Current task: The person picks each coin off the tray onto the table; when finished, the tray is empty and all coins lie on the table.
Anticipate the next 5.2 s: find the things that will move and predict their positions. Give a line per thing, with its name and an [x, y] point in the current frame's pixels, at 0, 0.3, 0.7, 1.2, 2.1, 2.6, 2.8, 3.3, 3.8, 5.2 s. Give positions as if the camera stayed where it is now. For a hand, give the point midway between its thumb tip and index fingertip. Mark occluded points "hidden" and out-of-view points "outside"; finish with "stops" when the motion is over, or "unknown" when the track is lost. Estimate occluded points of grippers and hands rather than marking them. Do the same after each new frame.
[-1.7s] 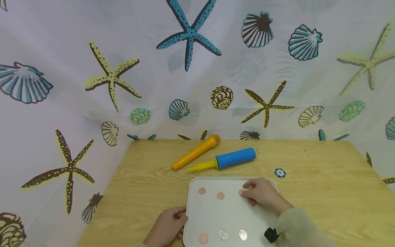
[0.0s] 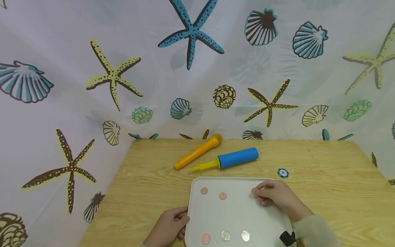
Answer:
copper coin: [254, 191] [262, 190] [274, 191] [287, 192] stops
right hand: [237, 183] [244, 182] [255, 183] [268, 183] [269, 185] [256, 182] [248, 182] [232, 184] [218, 186] [210, 189]

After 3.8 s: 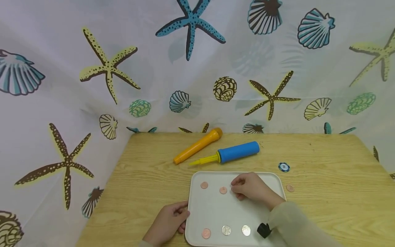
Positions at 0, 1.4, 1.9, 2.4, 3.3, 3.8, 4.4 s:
copper coin: [223, 190] [224, 190] [224, 190] [230, 189] [264, 181] [287, 179] [304, 181]
right hand: [218, 180] [210, 184] [210, 182] [216, 181] [246, 172] [267, 170] [281, 173]

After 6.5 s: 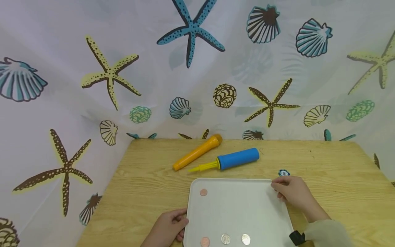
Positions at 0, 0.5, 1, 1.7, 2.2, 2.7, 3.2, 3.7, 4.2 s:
copper coin: [203, 192] [203, 192] [203, 192] [203, 192] [203, 192] [202, 189] [203, 189] [204, 188] [212, 190]
right hand: [254, 178] [221, 187] [204, 193] [200, 190] [191, 185] [189, 184] [190, 184] [193, 183] [200, 182]

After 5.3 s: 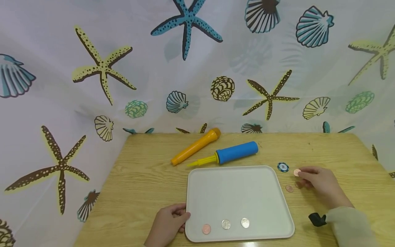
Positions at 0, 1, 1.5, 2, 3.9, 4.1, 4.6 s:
copper coin: [297, 172] [306, 179] stops
right hand: [276, 165] [283, 169] [255, 185] [235, 206] [233, 214] stops

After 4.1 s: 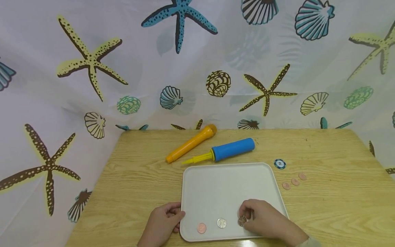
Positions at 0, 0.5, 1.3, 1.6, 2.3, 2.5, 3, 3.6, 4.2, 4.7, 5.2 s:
silver coin: [242, 221] [242, 219] [258, 206] [270, 200] [292, 201] stops
right hand: [228, 212] [227, 209] [242, 195] [252, 191] [273, 191] [272, 191] [271, 191] [248, 196] [220, 213] [212, 213] [208, 214]

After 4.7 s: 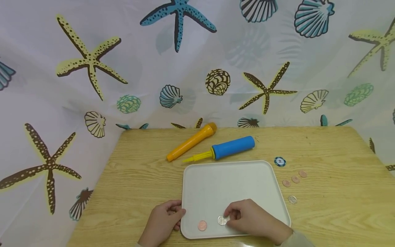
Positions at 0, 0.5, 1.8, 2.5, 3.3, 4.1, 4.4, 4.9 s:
silver coin: [222, 220] [222, 221] [234, 216] [260, 208] [297, 201] [305, 199] [304, 199] hidden
right hand: [212, 211] [208, 212] [220, 206] [243, 198] [275, 192] [284, 190] [279, 185] [247, 192]

